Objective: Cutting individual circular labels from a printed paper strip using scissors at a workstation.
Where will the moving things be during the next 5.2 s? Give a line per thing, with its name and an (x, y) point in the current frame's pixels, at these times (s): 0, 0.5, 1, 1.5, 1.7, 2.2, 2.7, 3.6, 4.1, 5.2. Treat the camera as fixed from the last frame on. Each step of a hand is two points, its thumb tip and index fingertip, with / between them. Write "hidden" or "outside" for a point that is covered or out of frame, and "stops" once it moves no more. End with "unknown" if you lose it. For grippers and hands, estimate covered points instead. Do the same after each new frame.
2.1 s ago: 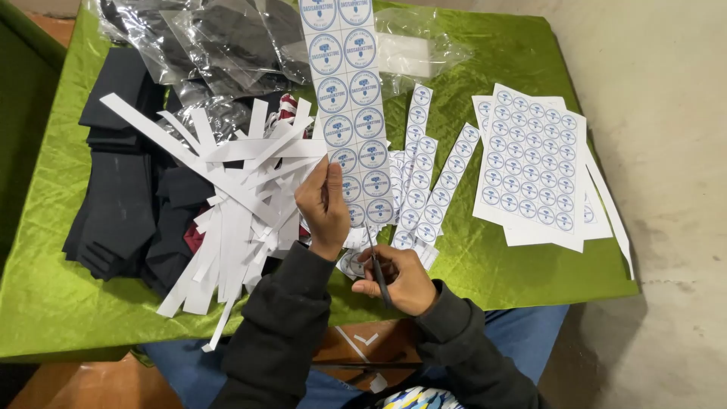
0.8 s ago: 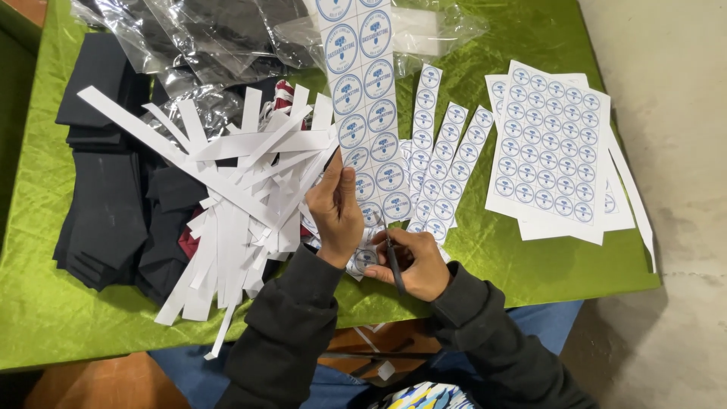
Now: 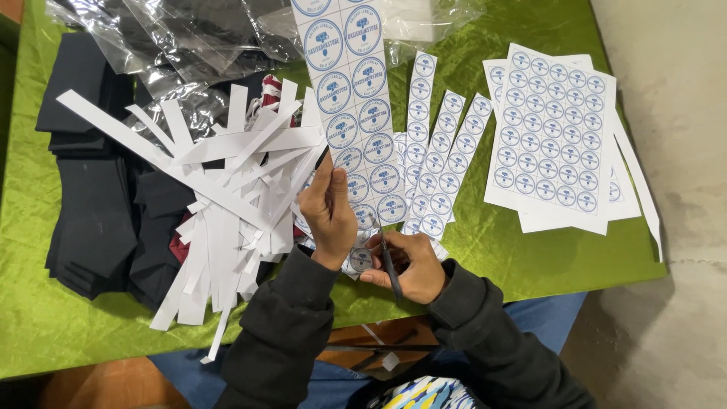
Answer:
black-handled scissors: (386, 254) (385, 250) (385, 246) (384, 243) (384, 243) (386, 243) (385, 238) (385, 240) (386, 233) (390, 219)
strip of round blue labels: (354, 105) (353, 103) (350, 102) (335, 103) (344, 106) (352, 108) (364, 111) (367, 114) (374, 113) (389, 119)
left hand: (330, 176)/(332, 153) (332, 177)/(332, 152) (332, 176)/(332, 154) (335, 174)/(346, 196) (340, 175)/(350, 200) (346, 174)/(352, 203) (352, 177)/(356, 207) (355, 177)/(358, 214) (357, 178)/(356, 214) (364, 187)/(362, 217)
right hand: (359, 274)/(366, 249) (363, 274)/(370, 251) (362, 273)/(368, 245) (360, 271)/(365, 242) (358, 272)/(363, 241) (357, 270)/(369, 254) (358, 264)/(369, 247) (356, 263)/(367, 241) (357, 260)/(365, 232) (362, 242)/(372, 208)

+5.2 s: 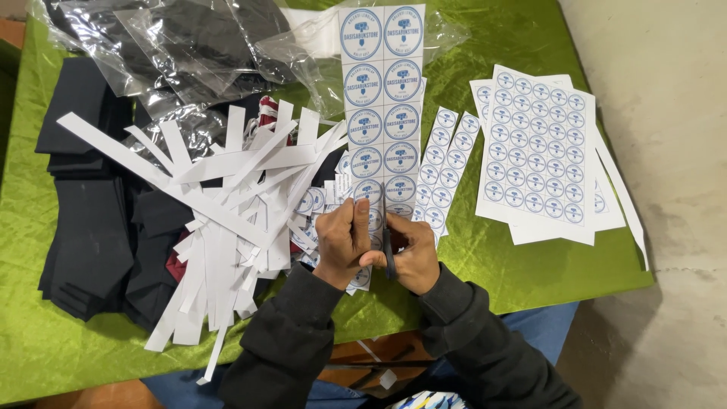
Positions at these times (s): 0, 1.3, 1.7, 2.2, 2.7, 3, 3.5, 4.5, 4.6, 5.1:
black-handled scissors: (386, 232) (393, 219) (392, 213) (397, 203) (399, 198) (402, 194) (402, 185) (409, 168) (412, 165) (415, 151)
strip of round blue labels: (383, 136) (396, 151) (393, 151) (395, 153) (393, 153) (394, 158) stops
left hand: (360, 202)/(359, 230) (373, 213)/(367, 234) (370, 211)/(367, 233) (373, 216)/(368, 233) (370, 216)/(370, 234) (372, 215)/(371, 236) (382, 208)/(386, 228) (383, 217)/(377, 244) stops
right hand: (359, 255)/(368, 222) (359, 244)/(371, 199) (363, 235)/(374, 195) (363, 228)/(377, 183) (362, 220)/(376, 176) (367, 217)/(383, 172) (369, 206)/(384, 160) (376, 186)/(391, 149) (380, 183)/(395, 145) (379, 168)/(395, 127)

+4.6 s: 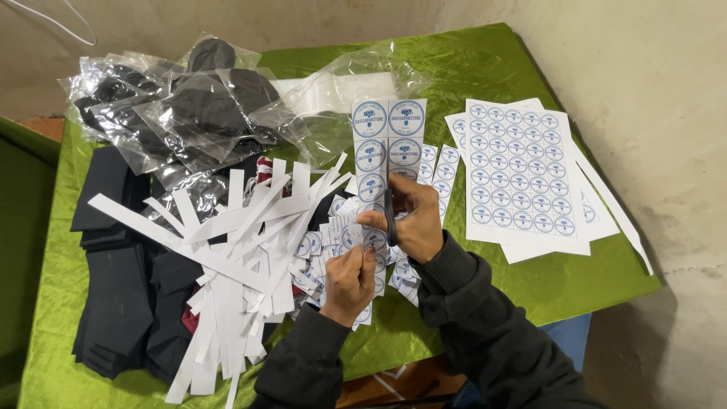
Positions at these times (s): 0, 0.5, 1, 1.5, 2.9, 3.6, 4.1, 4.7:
black-handled scissors: (389, 198) (386, 186) (388, 179) (388, 170) (457, 162) (436, 228) (386, 269) (378, 294)
strip of round blue labels: (371, 199) (370, 197) (370, 198) (371, 200) (406, 212) (353, 255) (311, 302) (282, 290)
left hand: (368, 249)/(366, 274) (369, 250)/(367, 274) (370, 250)/(368, 275) (370, 250)/(368, 277) (393, 267)/(372, 264) (215, 314)/(276, 251) (348, 256)/(366, 265) (333, 250)/(351, 266)
right hand: (361, 217)/(371, 182) (355, 205)/(366, 167) (359, 196)/(370, 163) (357, 188)/(368, 158) (423, 176)/(433, 160) (408, 225)/(421, 228) (361, 290)/(368, 273) (363, 325)/(364, 308)

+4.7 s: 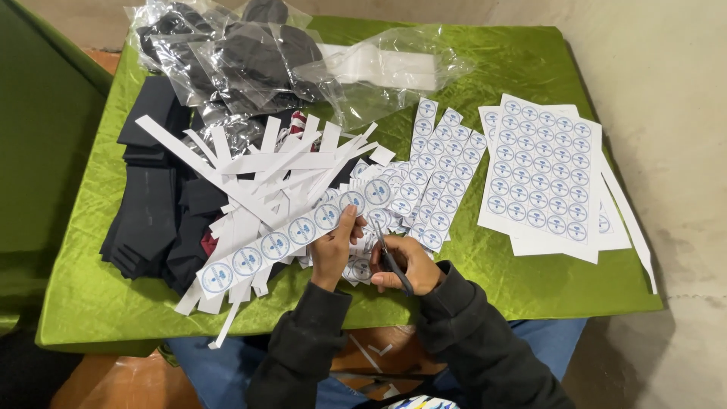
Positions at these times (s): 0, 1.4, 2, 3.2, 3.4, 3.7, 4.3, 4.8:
strip of round blue labels: (299, 233) (313, 244) (320, 244) (326, 232) stops
left hand: (353, 206)/(366, 225) (374, 233)/(371, 233) (375, 215)/(375, 232) (348, 212)/(362, 229) (358, 209)/(357, 219) (363, 214)/(360, 223) stops
right hand: (368, 280)/(371, 265) (369, 267)/(374, 249) (371, 266)/(378, 249) (365, 278)/(367, 257) (367, 269)/(369, 250) (369, 266)/(371, 247) stops

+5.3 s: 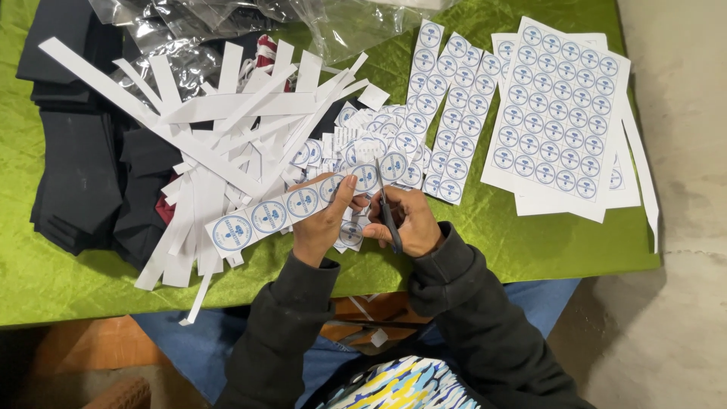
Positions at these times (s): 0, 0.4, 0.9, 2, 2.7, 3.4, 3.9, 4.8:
black-handled scissors: (385, 204) (384, 206) (411, 191) (386, 213) (384, 210) (385, 208) (384, 207) (433, 180)
strip of round blue labels: (311, 199) (312, 198) (309, 203) (330, 195) (330, 193) (331, 193) (319, 201) (338, 183)
single round blue label: (393, 166) (393, 167) (376, 157) hidden hidden hidden hidden hidden
right hand: (359, 229)/(372, 215) (359, 230)/(375, 218) (379, 196)/(389, 190) (361, 240)/(365, 216) (360, 237)/(368, 215) (359, 233)/(375, 218) (360, 233)/(377, 218) (403, 180)/(412, 180)

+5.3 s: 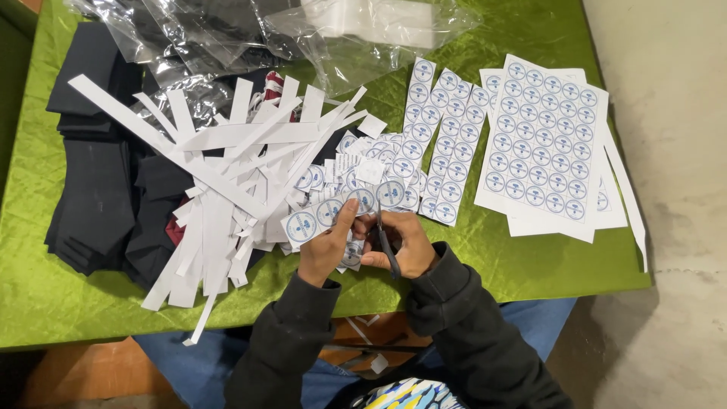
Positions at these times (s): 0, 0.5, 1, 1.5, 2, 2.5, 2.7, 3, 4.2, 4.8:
black-handled scissors: (384, 239) (384, 233) (384, 233) (385, 232) (383, 230) (396, 217) (422, 209) (403, 219) (382, 232) (379, 228)
strip of round blue labels: (344, 209) (349, 209) (349, 209) (349, 210) (334, 214) (333, 213) (355, 215) (339, 198) (362, 202) (345, 206)
left hand: (352, 201)/(362, 224) (362, 202)/(367, 228) (363, 200)/(366, 230) (368, 203)/(370, 231) (366, 201)/(369, 226) (373, 204)/(375, 228) (372, 209)/(376, 229) (337, 202)/(349, 213) (357, 196)/(364, 221) (358, 194)/(367, 216)
right hand: (357, 260)/(361, 233) (360, 256)/(364, 230) (360, 256)/(364, 233) (360, 256)/(367, 234) (358, 251)/(372, 235) (369, 231)/(382, 224) (393, 209)/(403, 207) (370, 232)/(379, 217) (355, 251)/(362, 230) (356, 251)/(371, 237)

